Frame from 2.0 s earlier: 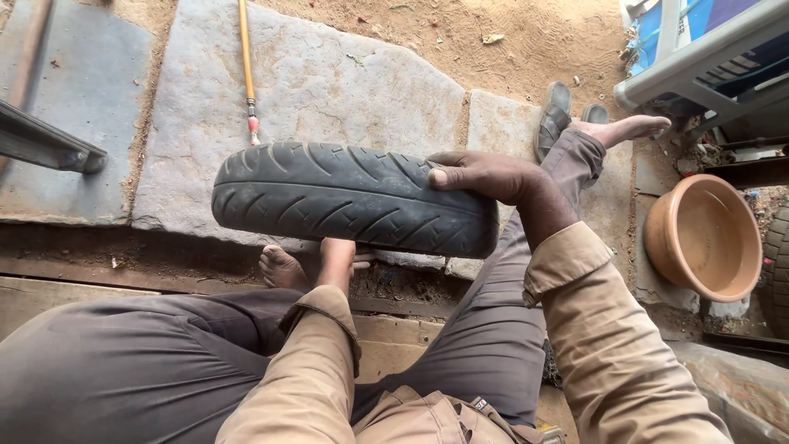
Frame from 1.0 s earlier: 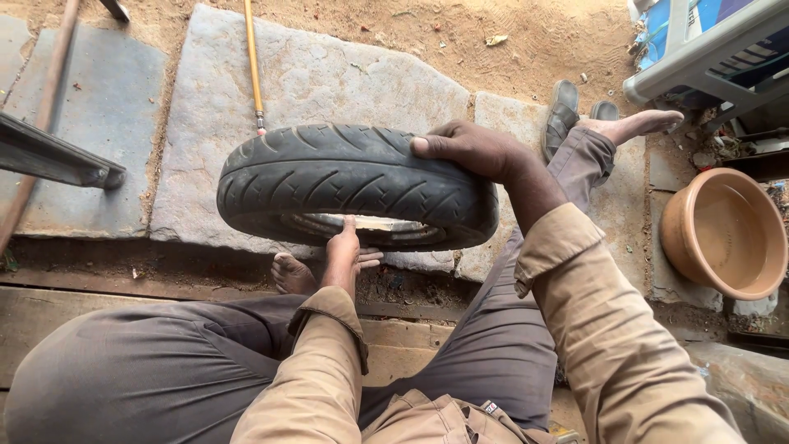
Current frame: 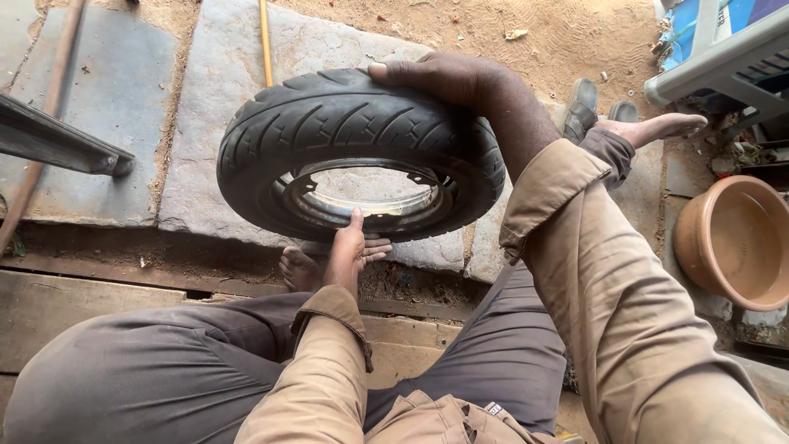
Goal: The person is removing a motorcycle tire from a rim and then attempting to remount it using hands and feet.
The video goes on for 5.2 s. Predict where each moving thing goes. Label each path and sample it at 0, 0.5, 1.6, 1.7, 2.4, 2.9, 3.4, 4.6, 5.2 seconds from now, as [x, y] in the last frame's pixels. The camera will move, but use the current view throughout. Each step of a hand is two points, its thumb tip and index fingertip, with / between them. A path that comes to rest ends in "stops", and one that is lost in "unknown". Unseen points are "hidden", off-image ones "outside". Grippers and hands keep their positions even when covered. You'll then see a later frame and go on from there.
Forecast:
black motorcycle tire on metal rim: [360, 155] [356, 162] [342, 172] [339, 173] [385, 169] [398, 172] [400, 165] [364, 172] [387, 172]
left hand: [353, 206]/[371, 229] [379, 208]/[372, 212] [491, 214]/[472, 200] [490, 214]/[470, 190] [503, 201]/[487, 161] [507, 217]/[497, 174] [413, 222]/[405, 190] [394, 214]/[386, 207] [392, 201]/[392, 194]
right hand: [376, 74]/[391, 96] [358, 83]/[378, 96] [331, 105]/[370, 123] [325, 108]/[366, 127] [354, 139]/[399, 119] [389, 121]/[422, 128] [392, 120]/[427, 133] [407, 114]/[428, 140] [400, 121]/[426, 137]

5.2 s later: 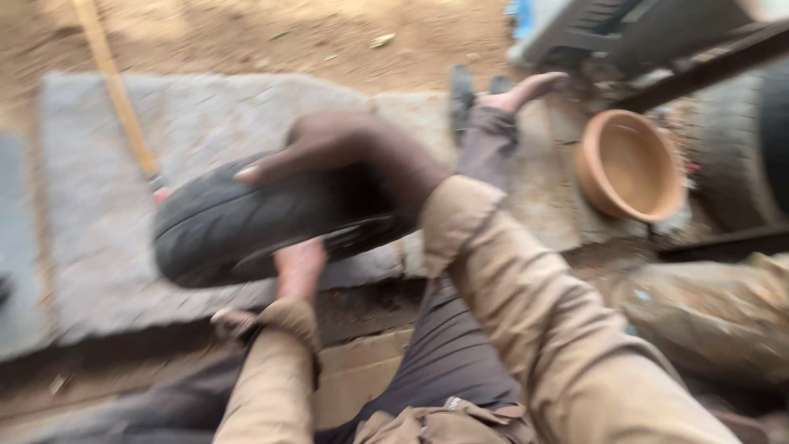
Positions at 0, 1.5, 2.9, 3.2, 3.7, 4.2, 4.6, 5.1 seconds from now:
black motorcycle tire on metal rim: [286, 220] [288, 218] [261, 218] [258, 216] [261, 231] [262, 222] stops
left hand: [312, 239]/[310, 232] [294, 248]/[293, 242] [279, 263]/[270, 250] [288, 258]/[273, 256] [218, 278]/[115, 334] [215, 273]/[97, 317] [214, 274]/[101, 313] [213, 268]/[99, 315]
right hand: [252, 181]/[300, 180] [233, 188]/[282, 176] [360, 237]/[379, 155] [357, 233]/[395, 166] [355, 246]/[398, 190] [348, 263]/[360, 256] [342, 258]/[343, 262] [345, 244]/[377, 218]

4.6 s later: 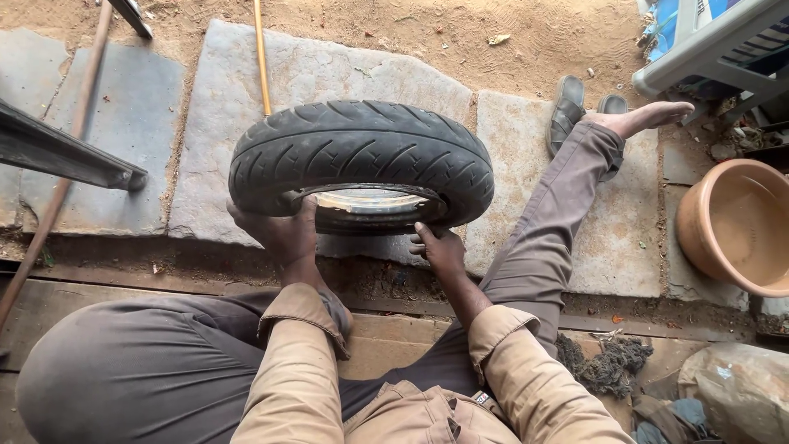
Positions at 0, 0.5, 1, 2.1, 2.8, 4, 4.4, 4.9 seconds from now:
black motorcycle tire on metal rim: [361, 168] [363, 166] [364, 165] [389, 161] [387, 161] [391, 159] stops
left hand: [312, 199]/[227, 199] [313, 193]/[226, 200] [313, 192]/[239, 190] [349, 192]/[303, 206] [423, 209]/[416, 205] [416, 173]/[421, 157] [413, 175]/[418, 169] [420, 175]/[420, 158]
right hand: [419, 224]/[417, 230] [426, 212]/[462, 199] [427, 213]/[465, 200] [464, 198]/[513, 178] [422, 87]/[431, 106] [430, 88]/[449, 117] stops

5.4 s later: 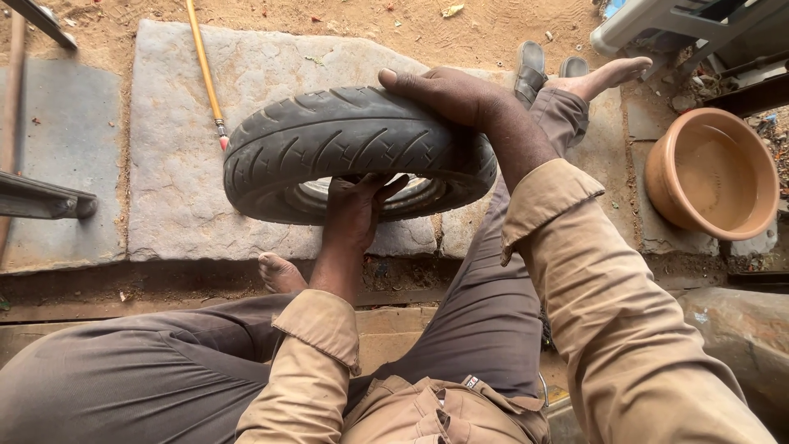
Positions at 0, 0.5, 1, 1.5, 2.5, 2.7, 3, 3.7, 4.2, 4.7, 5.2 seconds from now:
black motorcycle tire on metal rim: [360, 155] [360, 155] [362, 156] [354, 163] [319, 166] [320, 167] [319, 164] [318, 164] [328, 161] [319, 159] [347, 172]
left hand: [384, 172]/[384, 155] [382, 171]/[380, 154] [371, 184]/[371, 181] [321, 223]/[312, 241] [345, 211]/[329, 190] [332, 211]/[328, 200] [332, 214]/[328, 201] [344, 220]/[331, 202] [342, 222]/[328, 187] [340, 217]/[333, 195] [401, 219]/[399, 195]
right hand: [387, 79]/[406, 109] [388, 78]/[408, 107] [389, 80]/[410, 106] [374, 87]/[399, 115] [282, 103]/[335, 121] [281, 101]/[328, 118] [282, 97]/[329, 115] [277, 100]/[324, 119] [411, 164]/[407, 59] [420, 187]/[439, 113] [419, 205]/[435, 97]

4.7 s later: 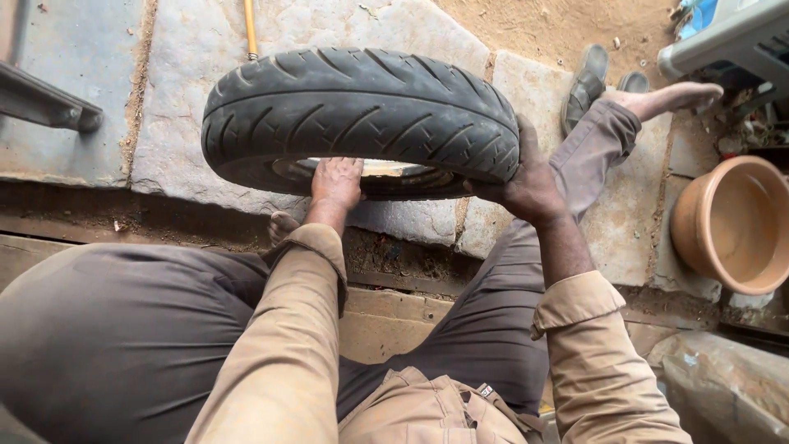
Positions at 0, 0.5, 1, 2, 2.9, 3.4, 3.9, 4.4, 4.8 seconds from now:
black motorcycle tire on metal rim: [360, 126] [390, 149] [394, 147] [387, 143] [367, 144] [361, 148] [354, 144] [344, 145] [347, 146]
left hand: [361, 191]/[359, 166] [426, 210]/[430, 184] [426, 207]/[425, 183] [379, 189]/[381, 181] [422, 213]/[392, 188] [421, 212]/[404, 189] [332, 185]/[303, 201] [303, 158]/[220, 187] [298, 143]/[203, 166]
right hand: [468, 187]/[512, 113] [475, 214]/[530, 97] [459, 105]/[462, 119] [418, 87]/[441, 109] [360, 89]/[410, 100] [357, 90]/[404, 96] [346, 89]/[396, 95] [324, 84]/[385, 92] [323, 83]/[382, 91]

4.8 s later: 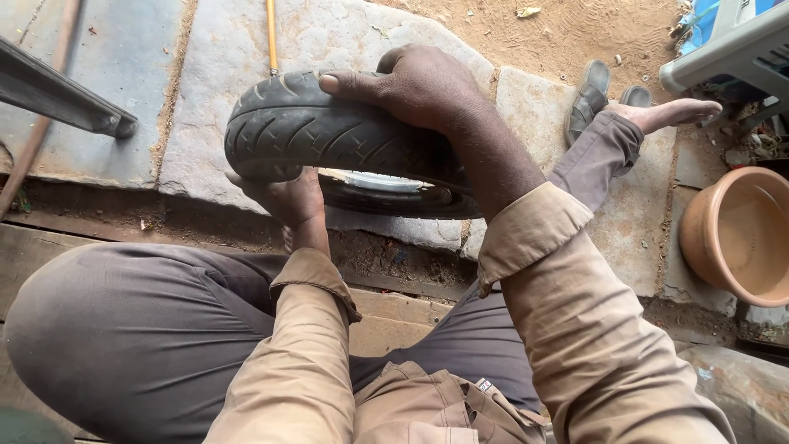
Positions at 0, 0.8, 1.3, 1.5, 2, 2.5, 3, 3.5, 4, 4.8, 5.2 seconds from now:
black motorcycle tire on metal rim: [355, 147] [366, 141] [364, 136] [378, 137] [391, 144] [378, 156] [386, 154] [393, 149] [389, 153] [373, 153] [371, 151]
left hand: [311, 148]/[226, 170] [306, 152]/[238, 159] [303, 151]/[234, 167] [319, 158]/[261, 176] [356, 171]/[316, 196] [346, 172]/[329, 202] [348, 174]/[331, 195] [339, 174]/[331, 185] [328, 167]/[320, 182] [313, 171]/[307, 186] [386, 191]/[378, 192]
right hand: [331, 86]/[386, 95] [453, 203]/[510, 107] [459, 204]/[500, 140] [470, 197]/[517, 127] [470, 195]/[519, 108] [384, 89]/[411, 107] [393, 89]/[414, 114] [411, 83]/[430, 112] [402, 88]/[421, 115] [369, 95]/[398, 118] [362, 94]/[399, 120]

